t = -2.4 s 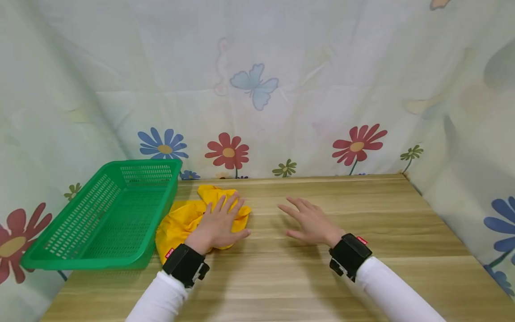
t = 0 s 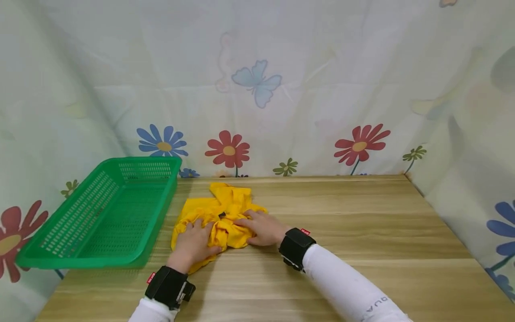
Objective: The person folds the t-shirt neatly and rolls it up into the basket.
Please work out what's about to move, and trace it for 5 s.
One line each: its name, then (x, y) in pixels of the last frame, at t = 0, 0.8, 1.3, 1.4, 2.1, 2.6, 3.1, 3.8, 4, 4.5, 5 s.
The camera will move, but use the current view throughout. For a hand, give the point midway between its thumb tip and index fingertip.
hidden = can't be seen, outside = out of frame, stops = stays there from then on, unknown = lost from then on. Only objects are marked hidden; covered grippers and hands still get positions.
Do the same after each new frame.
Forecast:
yellow t-shirt: (219, 220) (251, 220) (266, 220) (268, 220) (273, 223) (266, 228) (264, 230) (266, 233) (265, 234) (268, 224) (274, 208)
left hand: (223, 232) (257, 235) (272, 236) (273, 236) (276, 233) (250, 221) (243, 223) (240, 223) (236, 221) (234, 200) (240, 177)
right hand: (245, 230) (279, 233) (293, 234) (295, 235) (299, 228) (278, 214) (264, 217) (270, 218) (275, 212) (284, 196) (298, 180)

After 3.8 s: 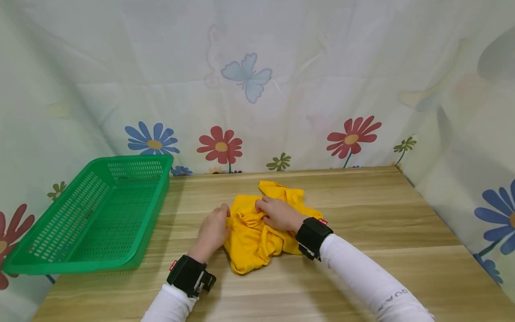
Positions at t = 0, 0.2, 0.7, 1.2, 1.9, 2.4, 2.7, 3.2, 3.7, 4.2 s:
yellow t-shirt: (261, 229) (259, 230) (262, 220) (268, 204) (276, 213) (275, 212) (273, 213) (276, 216) (274, 203) (289, 204)
left hand: (234, 220) (231, 218) (228, 197) (233, 174) (239, 201) (250, 215) (249, 216) (243, 204) (240, 172) (267, 167)
right hand: (265, 214) (269, 208) (277, 192) (291, 175) (299, 186) (303, 214) (302, 219) (310, 211) (317, 190) (344, 188)

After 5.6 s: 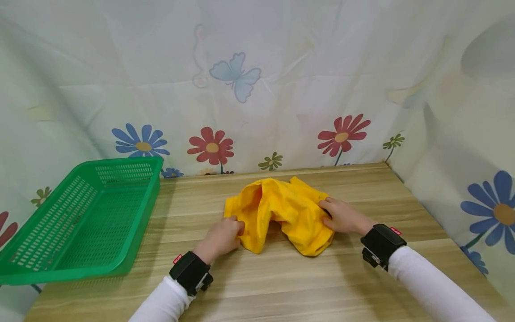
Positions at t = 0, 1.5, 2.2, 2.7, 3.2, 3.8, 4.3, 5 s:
yellow t-shirt: (281, 210) (276, 194) (279, 197) (278, 199) (277, 199) (276, 204) (273, 205) (275, 200)
left hand: (244, 236) (199, 181) (219, 193) (253, 212) (259, 210) (251, 208) (243, 187) (247, 171)
right hand: (321, 213) (347, 171) (341, 176) (339, 192) (333, 208) (335, 210) (334, 193) (334, 183)

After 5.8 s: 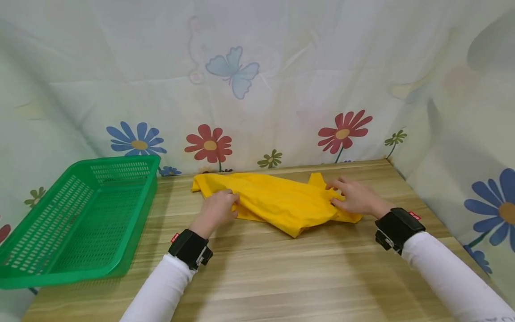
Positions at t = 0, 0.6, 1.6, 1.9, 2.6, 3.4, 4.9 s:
yellow t-shirt: (272, 201) (271, 201) (270, 200) (269, 198) (264, 192) (255, 207) (251, 211)
left hand: (243, 208) (244, 212) (219, 215) (201, 219) (180, 215) (176, 230) (199, 240)
right hand: (330, 195) (324, 207) (332, 201) (336, 195) (328, 172) (314, 166) (327, 228)

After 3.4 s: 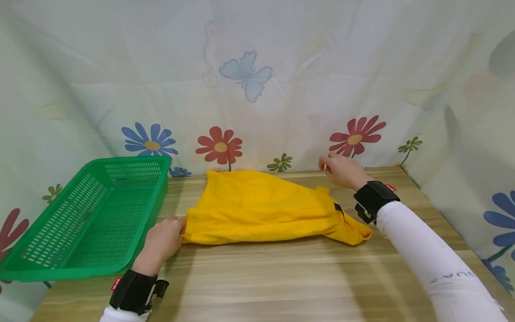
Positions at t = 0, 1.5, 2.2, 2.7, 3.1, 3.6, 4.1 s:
left hand: (186, 231) (208, 241) (214, 242) stops
right hand: (325, 171) (337, 234) (346, 224) (330, 189) (310, 176) (297, 168) (282, 168)

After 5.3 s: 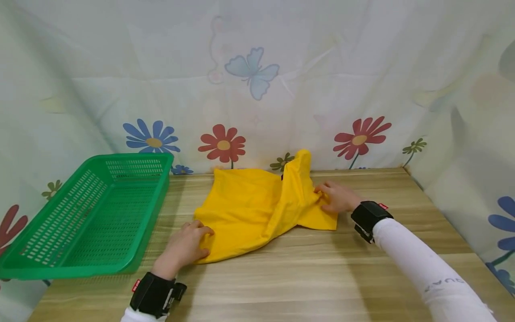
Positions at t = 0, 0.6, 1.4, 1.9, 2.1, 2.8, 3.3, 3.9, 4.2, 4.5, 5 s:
yellow t-shirt: (264, 207) (265, 207) (275, 214) (277, 218) (278, 219) (279, 222) (278, 221) (280, 223) stops
left hand: (217, 240) (218, 240) (219, 241) (220, 242) (220, 242) (233, 216) (249, 209) (251, 215) (248, 215) (247, 215) (243, 214)
right hand: (320, 198) (327, 205) (356, 233) (364, 251) (365, 253) (330, 201) (302, 197) (307, 207) (313, 206) (317, 207) (327, 200)

